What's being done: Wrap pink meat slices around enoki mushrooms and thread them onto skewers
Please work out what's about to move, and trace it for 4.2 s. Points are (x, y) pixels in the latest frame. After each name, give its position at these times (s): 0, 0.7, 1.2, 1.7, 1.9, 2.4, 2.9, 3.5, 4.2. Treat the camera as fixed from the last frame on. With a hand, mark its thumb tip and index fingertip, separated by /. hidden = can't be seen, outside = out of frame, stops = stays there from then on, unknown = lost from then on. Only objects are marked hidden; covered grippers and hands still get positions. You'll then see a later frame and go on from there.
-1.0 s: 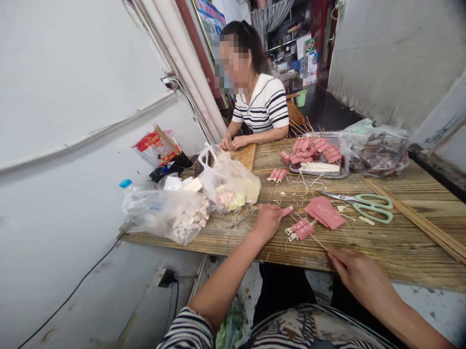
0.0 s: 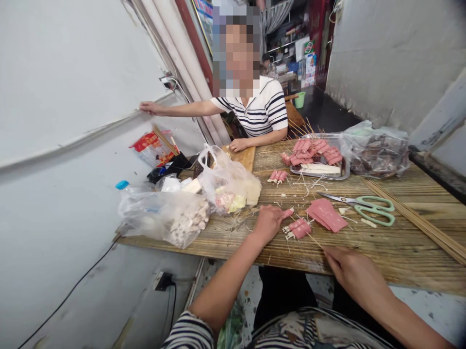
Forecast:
skewer of meat and enoki rolls: (300, 229) (293, 219) stops
bare bamboo skewer: hidden hidden hidden hidden hidden (416, 213) (366, 241) (325, 250) (326, 249)
left hand: (291, 213)/(292, 219) (287, 214)/(287, 222) (278, 217)/(280, 212) (291, 227)/(288, 214) (290, 227)/(286, 215) (290, 226)/(288, 214) (292, 227)/(290, 215) stops
right hand: (329, 253)/(323, 258) (318, 241)/(314, 244) (333, 239)/(329, 234) (424, 218)/(431, 228) (427, 215)/(432, 230) (420, 215)/(431, 224) (377, 278)/(360, 252) (358, 294)/(337, 271) (357, 295)/(336, 271)

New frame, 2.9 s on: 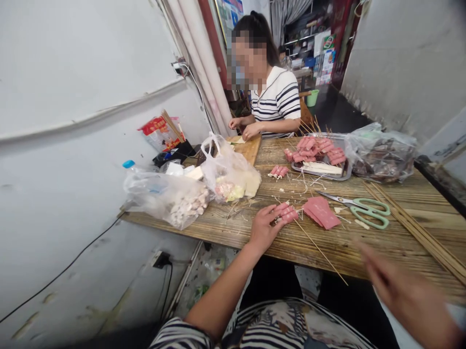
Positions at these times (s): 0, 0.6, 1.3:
bare bamboo skewer: (355, 238) (314, 244) (315, 244)
right hand: (360, 274)/(347, 248) (339, 287)/(322, 264) (339, 288)/(322, 265)

